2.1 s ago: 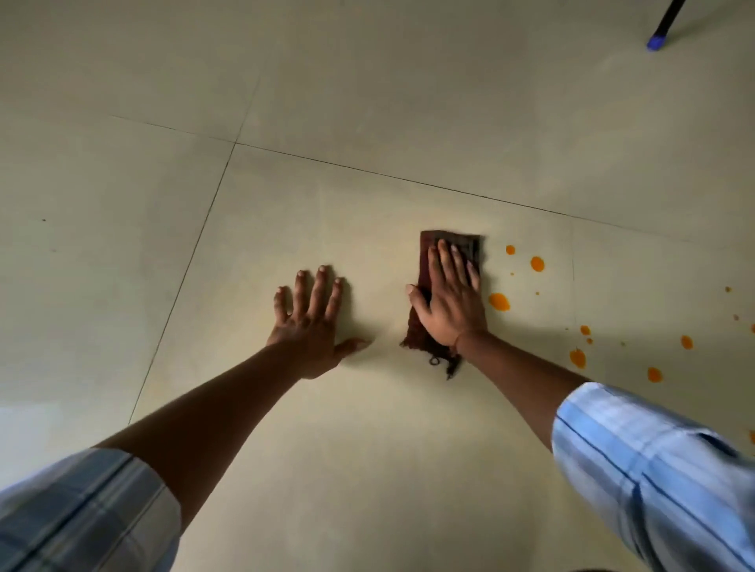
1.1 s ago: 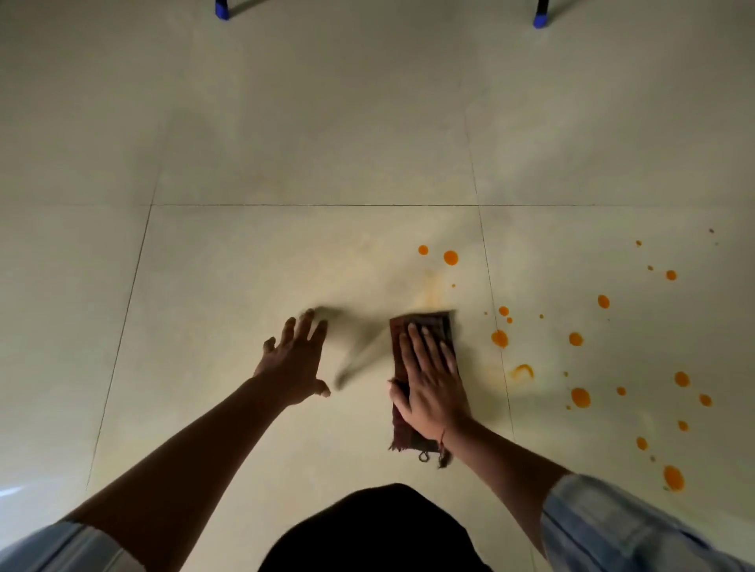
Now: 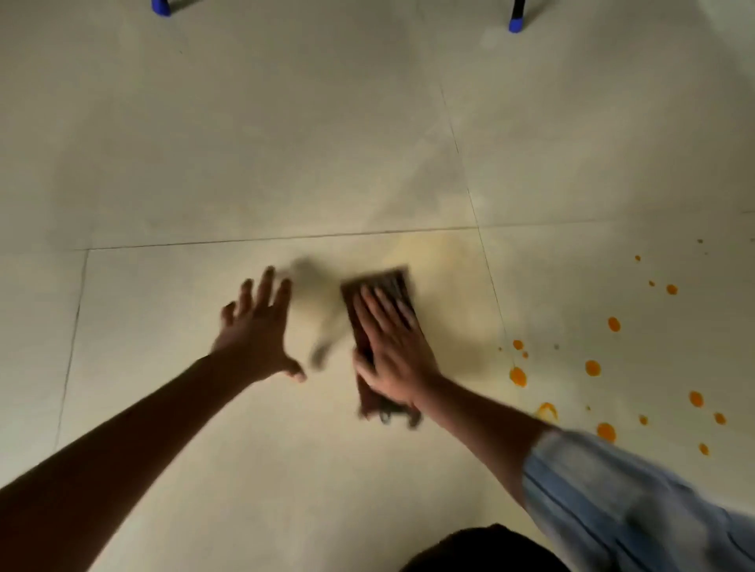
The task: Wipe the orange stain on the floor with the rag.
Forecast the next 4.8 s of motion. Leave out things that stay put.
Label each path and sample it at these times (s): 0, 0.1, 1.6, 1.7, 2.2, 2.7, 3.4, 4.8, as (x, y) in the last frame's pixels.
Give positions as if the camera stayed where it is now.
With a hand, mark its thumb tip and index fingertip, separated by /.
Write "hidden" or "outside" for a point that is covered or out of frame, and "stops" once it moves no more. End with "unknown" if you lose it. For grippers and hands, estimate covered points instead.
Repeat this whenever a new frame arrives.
dark brown checked rag: (382, 344) (432, 365) (238, 301) (298, 277) (422, 304) (458, 301) (526, 392) (602, 460)
left hand: (304, 378)/(284, 274) (261, 398)/(234, 290) (111, 456)/(45, 342) (148, 423)/(69, 326) (327, 382)/(310, 276) (328, 375)/(335, 272) (417, 429)/(445, 326) (456, 460)/(483, 351)
right hand: (357, 352)/(365, 302) (405, 371)/(410, 320) (205, 310)/(206, 267) (259, 273)/(277, 234) (395, 300)/(407, 261) (428, 286)/(453, 254) (494, 375)/(522, 338) (571, 437)/(600, 401)

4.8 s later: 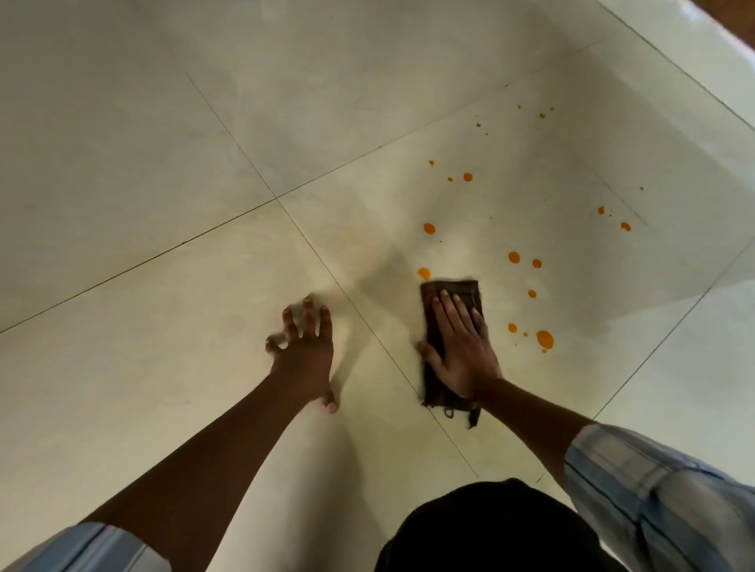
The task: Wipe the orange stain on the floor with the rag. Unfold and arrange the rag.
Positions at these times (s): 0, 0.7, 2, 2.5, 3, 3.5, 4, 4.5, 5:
dark brown checked rag: (452, 346) (434, 312) (294, 456) hidden hidden hidden hidden hidden hidden
left hand: (333, 413)/(319, 308) (334, 412)/(321, 307) (287, 464)/(272, 410) unknown
right hand: (420, 341)/(436, 299) (403, 298)/(426, 264) (315, 451)/(294, 433) unknown

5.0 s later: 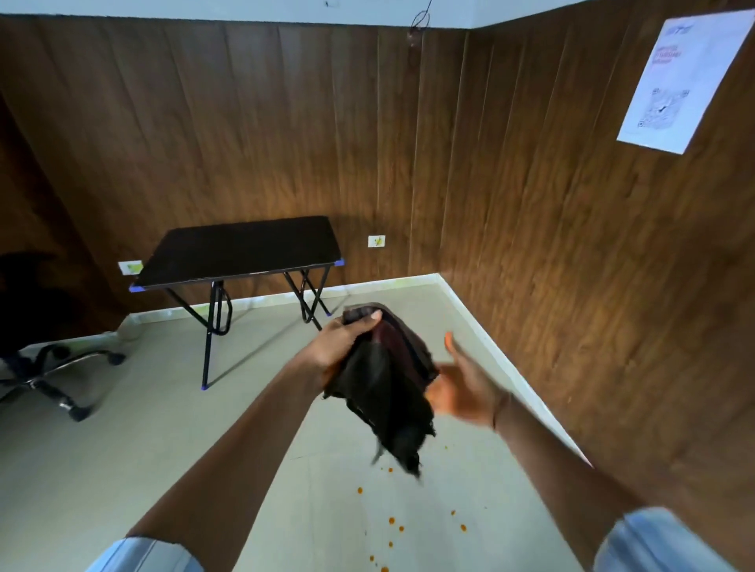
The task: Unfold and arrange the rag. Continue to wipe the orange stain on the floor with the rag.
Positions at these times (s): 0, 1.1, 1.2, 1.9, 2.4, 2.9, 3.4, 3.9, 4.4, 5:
dark brown checked rag: (385, 380) (364, 426) (364, 432) (442, 452) (468, 410) (465, 416) (436, 486) (395, 514) (392, 519) (367, 563)
left hand: (384, 316)/(386, 324) (315, 407)/(323, 409) (321, 420)/(334, 423) (399, 452)/(391, 440) (432, 403)/(430, 420) (439, 395)/(439, 410) (411, 516)/(411, 525) outside/(354, 565) outside/(353, 562) outside
right hand: (439, 329)/(401, 367) (391, 396)/(372, 396) (391, 401)/(384, 396) (465, 447)/(448, 424) (479, 388)/(481, 391) (450, 403)/(453, 406) (431, 489)/(433, 485) (398, 527)/(393, 524) (382, 534)/(383, 513) outside/(355, 562)

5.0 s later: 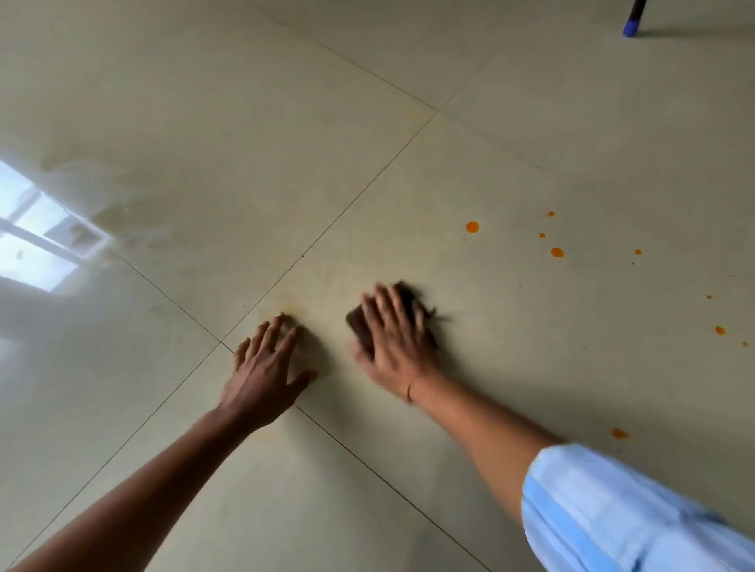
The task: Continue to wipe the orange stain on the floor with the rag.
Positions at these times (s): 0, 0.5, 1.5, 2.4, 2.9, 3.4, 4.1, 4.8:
dark brown checked rag: (388, 323) (400, 384) (336, 296) (273, 387) (419, 369) (596, 370) (650, 461) (661, 457)
left hand: (316, 368)/(296, 319) (298, 378)/(275, 327) (219, 386)/(203, 347) (203, 384)/(203, 347) (345, 378)/(341, 331) (511, 429)/(499, 338) (508, 444)/(569, 393) (568, 462)/(597, 389)
right hand: (357, 344)/(373, 302) (371, 419)/(374, 363) (299, 316)/(319, 282) (247, 427)/(249, 373) (397, 407)/(388, 359) (563, 377)/(579, 342) (610, 460)/(636, 427) (625, 454)/(645, 423)

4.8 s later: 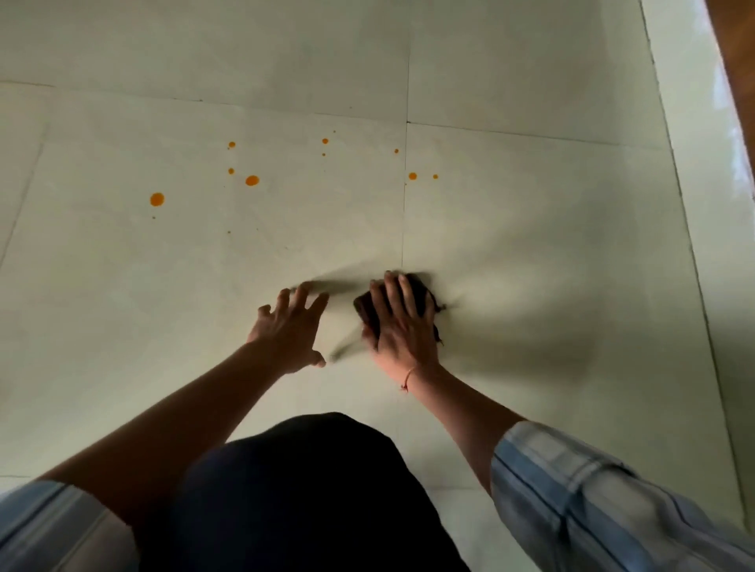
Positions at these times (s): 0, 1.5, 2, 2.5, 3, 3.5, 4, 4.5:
dark brown checked rag: (396, 309) (382, 133) (237, 143) (164, 203) (198, 226) (264, 153) (179, 128) (71, 199)
left hand: (323, 361)/(325, 287) (284, 250)/(288, 196) (190, 250)/(134, 182) (134, 273)/(71, 201) (125, 284)/(71, 203) (163, 218)/(117, 139) (160, 216)/(124, 137) (51, 268)/outside
right hand: (368, 325)/(379, 289) (353, 133)/(375, 117) (211, 157)/(220, 132) (143, 229)/(143, 199) (188, 259)/(171, 226) (241, 171)/(242, 143) (158, 149)/(161, 128) (51, 229)/(49, 203)

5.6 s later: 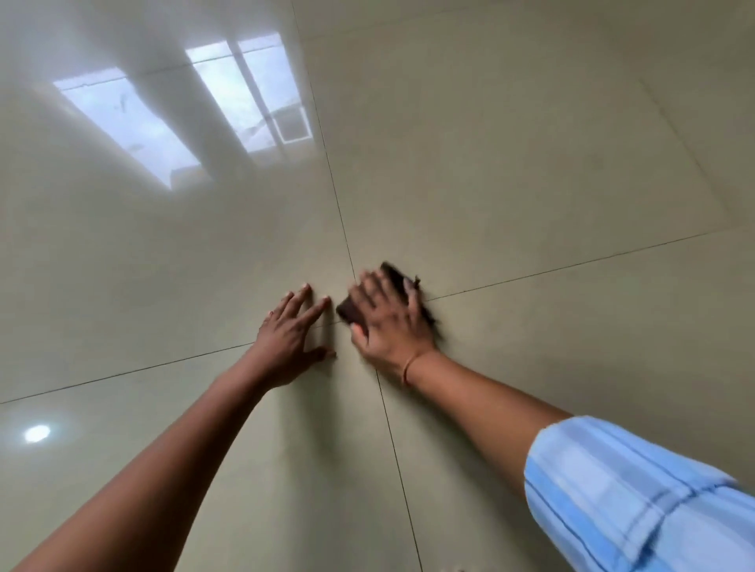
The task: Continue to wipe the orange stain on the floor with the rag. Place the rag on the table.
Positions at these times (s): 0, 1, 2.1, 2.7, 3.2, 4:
dark brown checked rag: (382, 303) (431, 290) hidden hidden hidden hidden
right hand: (354, 326)/(355, 288) (403, 305)/(406, 270) unknown

